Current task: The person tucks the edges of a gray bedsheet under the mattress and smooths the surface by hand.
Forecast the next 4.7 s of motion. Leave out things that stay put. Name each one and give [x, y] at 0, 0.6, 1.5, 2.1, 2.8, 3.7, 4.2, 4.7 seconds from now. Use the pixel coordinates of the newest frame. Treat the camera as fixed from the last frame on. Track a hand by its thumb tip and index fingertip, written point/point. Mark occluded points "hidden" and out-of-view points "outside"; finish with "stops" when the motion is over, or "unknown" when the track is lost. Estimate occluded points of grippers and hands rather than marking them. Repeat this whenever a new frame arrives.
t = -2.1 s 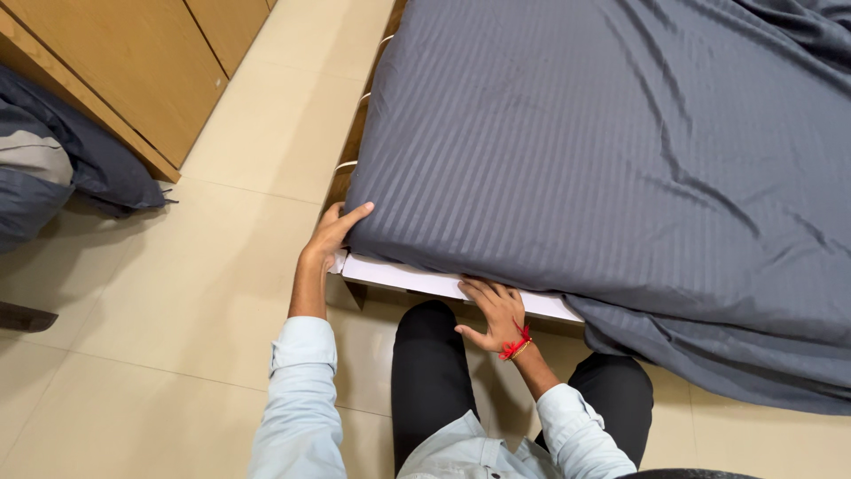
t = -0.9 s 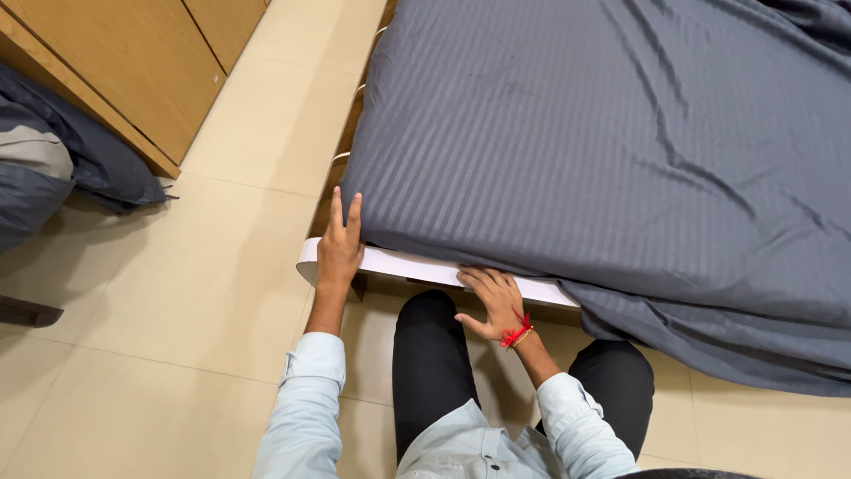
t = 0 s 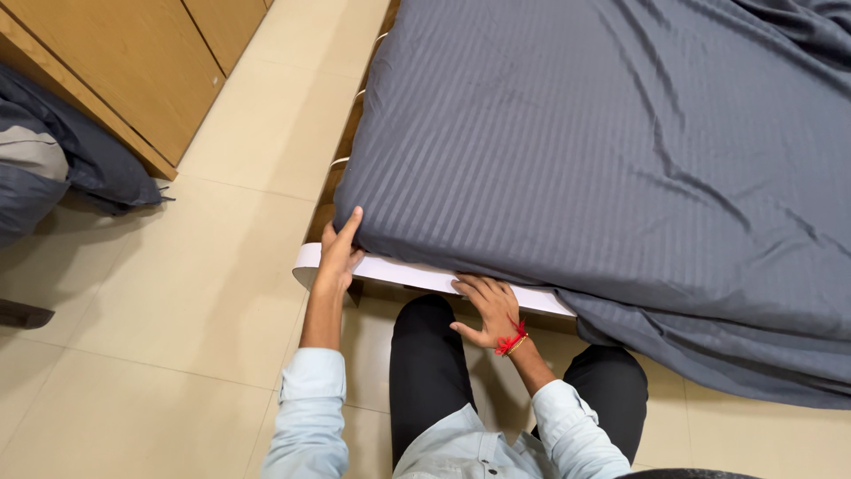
gray striped bedsheet: [622, 149] [637, 148] [691, 167] [694, 160] [683, 142] [690, 143] [677, 127] [670, 123]
left hand: [357, 210]/[347, 215] [362, 203]/[327, 214] [522, 224]/[507, 187] [531, 228]/[518, 188] [566, 228]/[541, 181] [629, 214]/[611, 167] [623, 205]/[607, 161] [613, 207]/[602, 163]
right hand: [450, 325]/[456, 283] [454, 321]/[459, 280] [608, 269]/[620, 235] [717, 240]/[732, 210] [734, 240]/[752, 208] [715, 191]/[737, 174] [694, 144]/[707, 138] [696, 139]/[706, 136]

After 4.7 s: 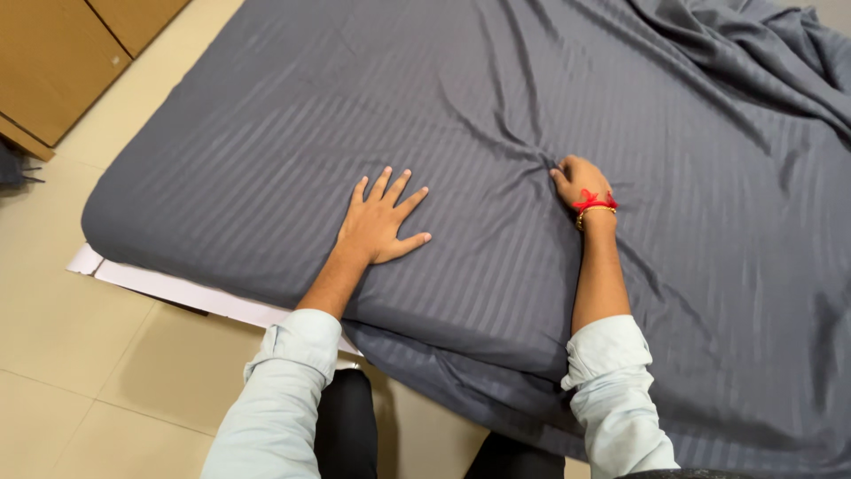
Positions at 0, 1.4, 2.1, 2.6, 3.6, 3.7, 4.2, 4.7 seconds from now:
gray striped bedsheet: [512, 146] [544, 196] [538, 210] [535, 213] [529, 204] [527, 207] stops
left hand: [429, 237]/[424, 186] [431, 224]/[425, 183] [430, 387]/[437, 377] [449, 360]/[455, 359] [461, 368]/[465, 351] [455, 362]/[464, 348] [426, 331]/[431, 308] [431, 335]/[429, 307]
right hand: [556, 166]/[569, 164] [497, 413]/[514, 397] [483, 413]/[524, 386] [532, 387]/[534, 383] [474, 403]/[498, 380] [454, 406]/[477, 372] [427, 402]/[475, 366] [372, 417]/[401, 368]

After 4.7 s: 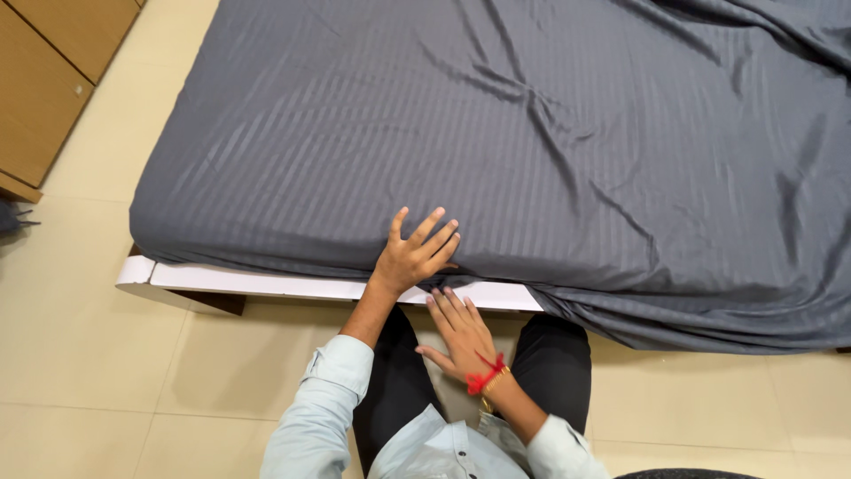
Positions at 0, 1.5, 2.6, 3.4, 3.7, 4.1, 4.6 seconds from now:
gray striped bedsheet: [521, 130] [496, 129] [453, 129] [457, 128] [462, 127] [466, 125] [478, 127]
left hand: [458, 262]/[453, 236] [337, 295]/[322, 290] [194, 261]/[157, 260] [171, 254]/[134, 233] [184, 248]/[152, 234] [189, 259]/[151, 244] [272, 272]/[262, 264]
right hand: [425, 342]/[440, 296] [407, 311]/[433, 276] [302, 336]/[299, 275] [286, 330]/[276, 267] [281, 333]/[274, 265] [274, 328]/[275, 260] [296, 332]/[289, 281]

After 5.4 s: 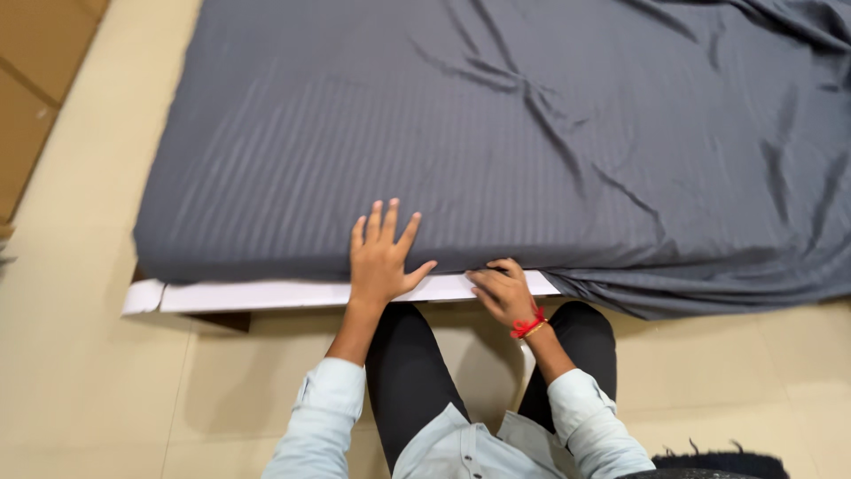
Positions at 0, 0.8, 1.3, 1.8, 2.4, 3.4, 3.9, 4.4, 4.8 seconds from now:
gray striped bedsheet: [519, 122] [529, 110] [530, 112] [549, 125] [566, 124] [558, 127] [595, 115] [604, 114] [618, 121]
left hand: [435, 260]/[417, 212] [440, 247]/[407, 210] [560, 213]/[535, 176] [571, 206]/[547, 167] [554, 199]/[539, 159] [555, 197]/[539, 158] [563, 195]/[543, 157] [561, 195]/[543, 159] [567, 194]/[562, 183]
right hand: [473, 289]/[470, 271] [575, 226]/[582, 195] [626, 189]/[641, 160] [648, 147]/[651, 146] [649, 127]/[660, 118] [671, 126]/[676, 125] [659, 298]/[677, 270] [711, 267]/[714, 253] [669, 286]/[684, 263]

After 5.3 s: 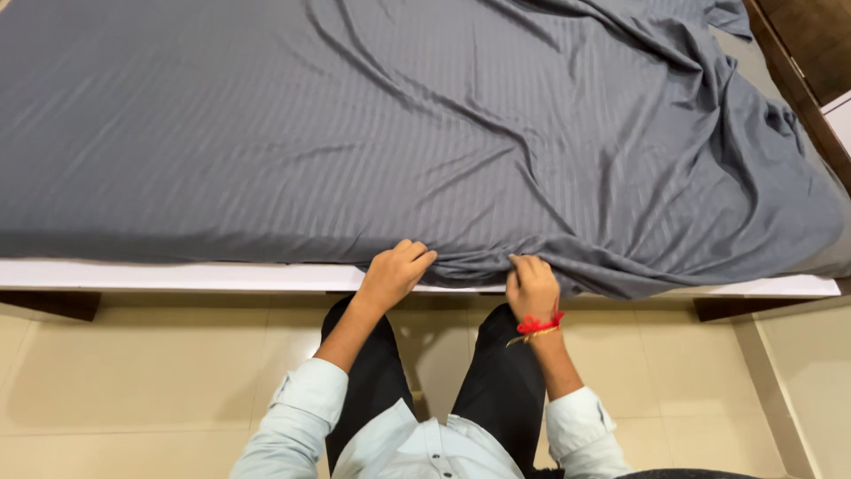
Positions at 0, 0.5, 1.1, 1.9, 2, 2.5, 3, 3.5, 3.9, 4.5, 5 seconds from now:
gray striped bedsheet: [419, 122] [412, 121] [409, 119] [419, 117] [412, 114] [402, 121] [398, 124] [395, 123] [396, 120] [393, 121] [404, 120]
left hand: [427, 267]/[437, 253] [425, 287]/[426, 269] [423, 268]/[428, 248] [431, 240]/[442, 230] [428, 247]/[436, 230] [357, 241]/[377, 215] [352, 242]/[365, 211] [315, 283]/[298, 264] [323, 274]/[307, 270] [332, 301]/[326, 273] [393, 301]/[401, 267]
right hand: [516, 269]/[514, 252] [467, 303]/[483, 279] [467, 287]/[480, 273] [419, 308]/[444, 278] [399, 324]/[416, 284] [356, 297]/[390, 258] [344, 318]/[364, 261] [343, 324]/[364, 261] [348, 325]/[356, 269] [354, 316]/[364, 272] [434, 301]/[458, 270]

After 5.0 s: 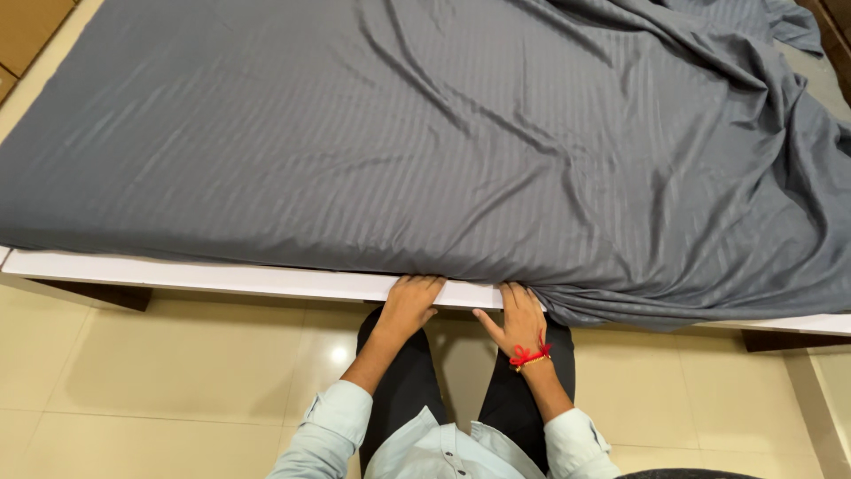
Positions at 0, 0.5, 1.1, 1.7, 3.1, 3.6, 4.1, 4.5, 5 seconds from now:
gray striped bedsheet: [455, 130] [454, 131] [450, 123] [439, 109] [476, 127] [515, 131] [534, 122] [517, 122] [522, 123]
left hand: [434, 309]/[443, 275] [447, 306]/[459, 283] [427, 254]/[415, 234] [421, 211]/[401, 167] [500, 188]/[470, 149] [561, 198]/[537, 159] [560, 200]/[543, 164] stops
right hand: [475, 311]/[501, 282] [475, 314]/[498, 279] [503, 297]/[518, 265] [547, 216]/[556, 185] [538, 206]/[555, 171] [775, 200]/[819, 187] [701, 224]/[687, 207] [680, 224]/[689, 201] outside

